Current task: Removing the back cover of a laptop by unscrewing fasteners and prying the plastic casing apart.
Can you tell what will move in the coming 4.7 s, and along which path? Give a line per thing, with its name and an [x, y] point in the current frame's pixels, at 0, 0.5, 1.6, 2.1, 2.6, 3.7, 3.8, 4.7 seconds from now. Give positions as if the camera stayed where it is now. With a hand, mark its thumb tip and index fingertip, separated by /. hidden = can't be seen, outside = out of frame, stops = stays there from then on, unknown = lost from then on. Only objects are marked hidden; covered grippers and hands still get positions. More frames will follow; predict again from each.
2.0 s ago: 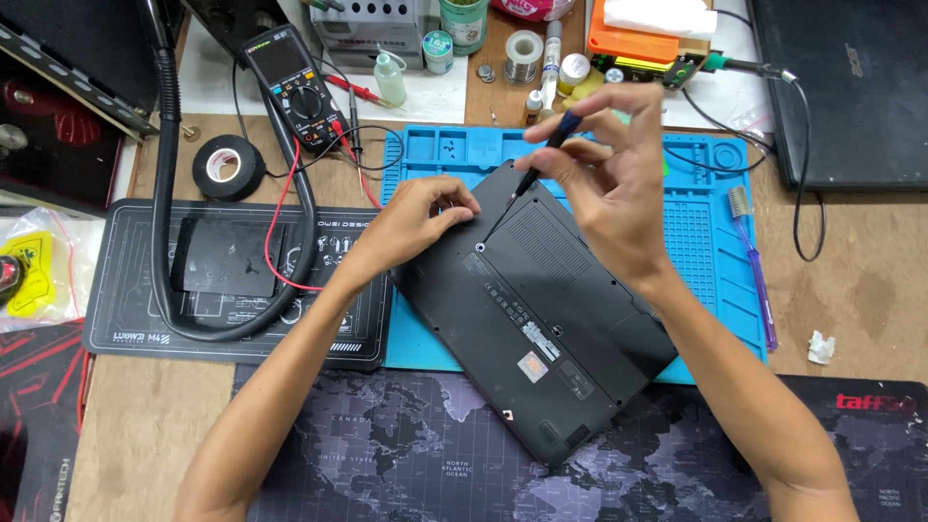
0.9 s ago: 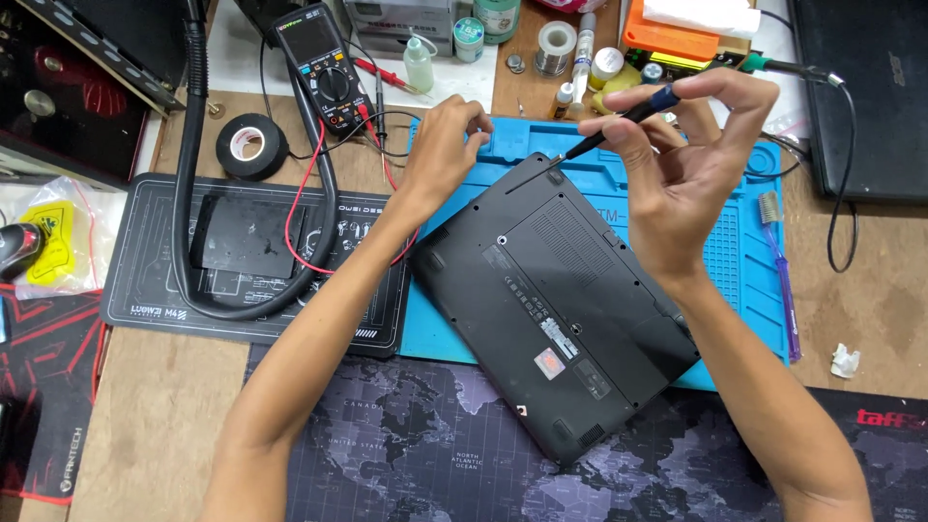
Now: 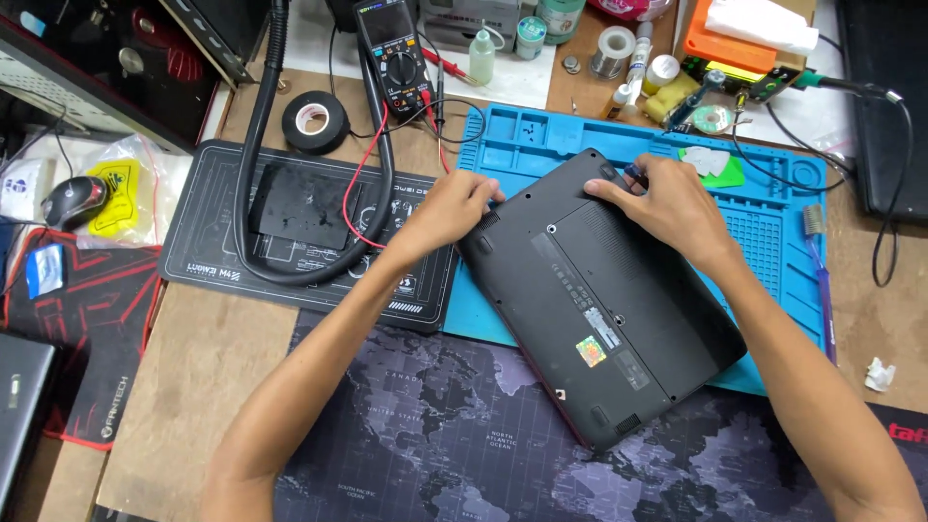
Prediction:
black laptop with red trim: [599, 297] [600, 291] [529, 260] [511, 230] [521, 239] [546, 241] [547, 242] [542, 249]
dark blue precision screwdriver: [635, 175] [645, 169] [722, 295] [665, 277] [690, 261] [733, 270] [734, 271] [729, 309]
left hand: [498, 183]/[502, 203] [494, 168]/[510, 221] [552, 157]/[555, 133] [619, 180]/[634, 145] [431, 208]/[360, 205] [443, 241]/[435, 200] [445, 242]/[434, 196] [410, 191]/[418, 168]
right hand: [590, 188]/[629, 197] [593, 175]/[617, 186] [646, 274]/[641, 258] [606, 298]/[613, 249] [619, 285]/[626, 217] [661, 265]/[663, 224] [662, 266]/[663, 223] [651, 318]/[655, 249]

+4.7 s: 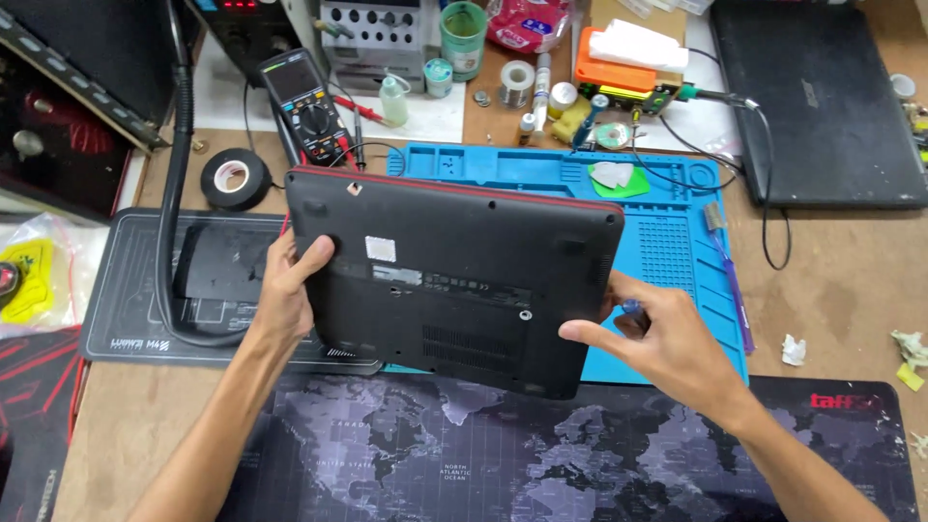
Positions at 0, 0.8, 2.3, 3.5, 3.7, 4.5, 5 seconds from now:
dark blue precision screwdriver: [635, 315] [587, 296] [628, 182] [611, 171] [610, 172] [617, 172] [625, 162]
left hand: [330, 240]/[338, 216] [379, 240]/[340, 244] [598, 207]/[600, 208] [609, 189]/[608, 188] [626, 205]/[601, 189] [612, 185]/[626, 188] [619, 177]/[591, 180]
right hand: [568, 333]/[567, 266] [554, 297]/[579, 325] [630, 175]/[672, 152] [610, 168]/[629, 141] [608, 166]/[635, 147] [625, 151]/[645, 132] [602, 162]/[644, 123]

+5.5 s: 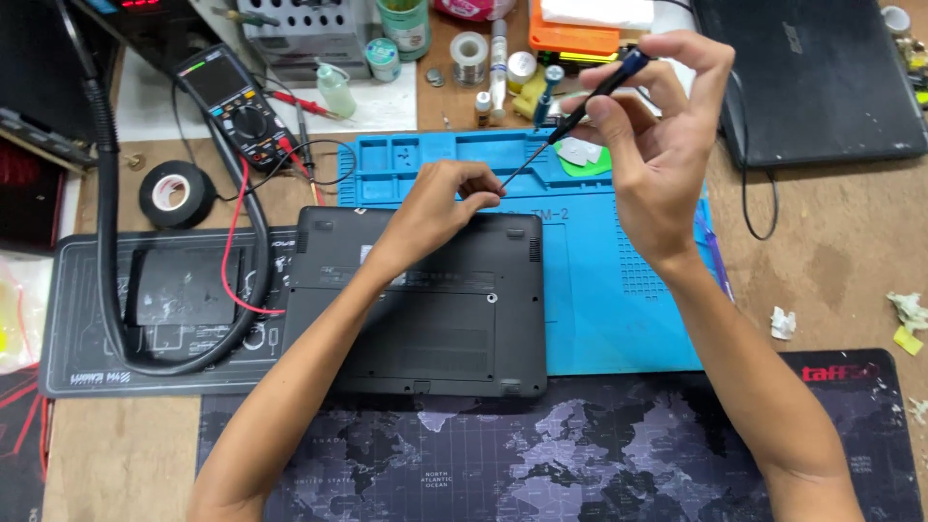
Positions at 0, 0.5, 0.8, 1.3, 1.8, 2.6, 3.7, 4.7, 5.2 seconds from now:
black laptop with red trim: [418, 302] [418, 302] [418, 302] [416, 303] [415, 305] [446, 251] [440, 268] [436, 277] [423, 295]
dark blue precision screwdriver: [568, 123] [479, 117] [543, 99] [560, 232] [601, 277] [637, 220] [640, 213] [622, 217] [575, 220]
left hand: [502, 197]/[502, 202] [400, 150]/[412, 148] [397, 161]/[420, 160] [458, 237]/[425, 198] [459, 230]/[417, 230] [339, 189]/[353, 229] [327, 272]/[301, 320] [344, 219]/[346, 248] [380, 223]/[344, 243]
right hand: [594, 91]/[646, 59] [503, 96]/[545, 61] [542, 94]/[575, 52] [529, 238]/[534, 212] [530, 235]/[535, 267] [587, 196]/[576, 143] [601, 198]/[578, 139] [567, 194]/[557, 152] [548, 223]/[550, 227]

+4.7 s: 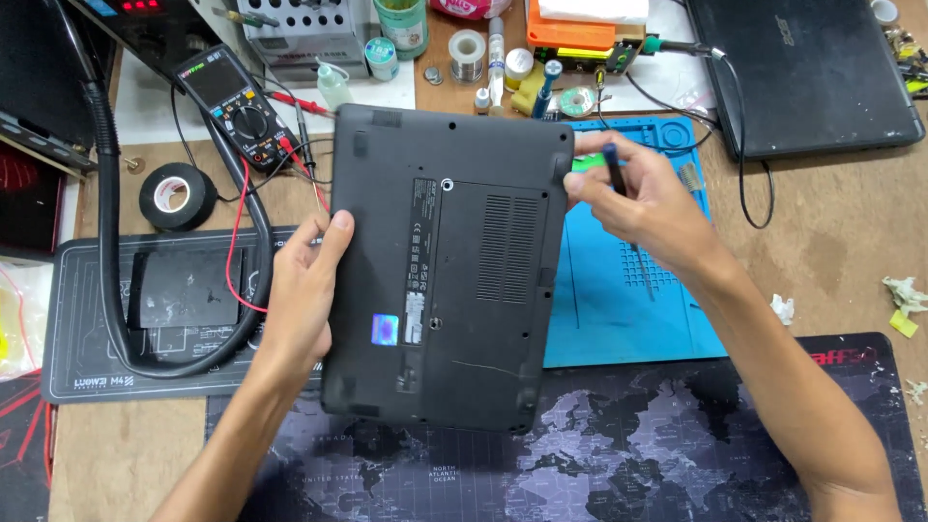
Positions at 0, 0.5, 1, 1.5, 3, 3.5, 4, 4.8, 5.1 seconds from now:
black laptop with red trim: [442, 270] [428, 289] [428, 294] [429, 292] [586, 163] [587, 142] [584, 154] [520, 223] [540, 275]
dark blue precision screwdriver: [625, 206] [576, 212] [598, 150] [587, 179] [818, 73] [832, 100] [814, 105] [729, 267] [728, 306]
left hand: [348, 216]/[351, 244] [383, 220]/[347, 241] [386, 215]/[350, 238] [394, 229]/[346, 228] [338, 201]/[427, 189] [436, 248]/[428, 164] [442, 247]/[432, 167] [392, 156]/[397, 145] [448, 186]/[461, 188]
right hand: [570, 185]/[558, 144] [550, 216]/[551, 221] [594, 158]/[573, 124] [584, 193]/[567, 163] [763, 61]/[747, 77] [783, 80]/[764, 73] [767, 81]/[731, 78] [676, 251]/[687, 248] [681, 294]/[683, 317]

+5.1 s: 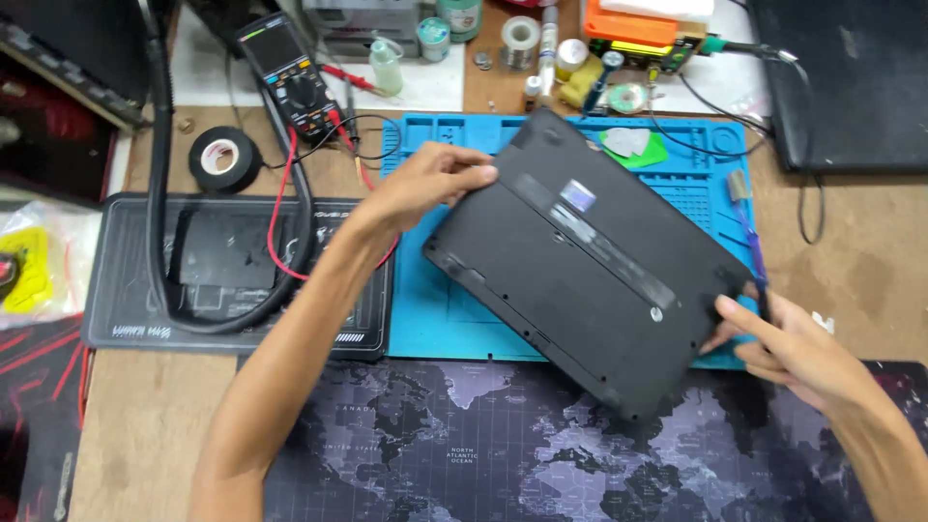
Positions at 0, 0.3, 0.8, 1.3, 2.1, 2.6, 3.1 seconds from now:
black laptop with red trim: [587, 265] [602, 282] [582, 285] stops
dark blue precision screwdriver: [767, 319] [796, 338] [766, 204] [521, 171] [464, 223] [429, 219] [445, 214]
left hand: [495, 171]/[504, 175] [524, 188]/[526, 183] [517, 201]/[513, 191] [492, 221]/[512, 198] [431, 233]/[461, 220] [457, 238]/[449, 227] [474, 262]/[457, 238]
right hand: [718, 303]/[717, 326] [738, 299]/[742, 367] [744, 207]/[727, 174] [527, 170]/[526, 155] [443, 246]/[484, 201] [427, 239]/[422, 198] [440, 224]/[450, 204]

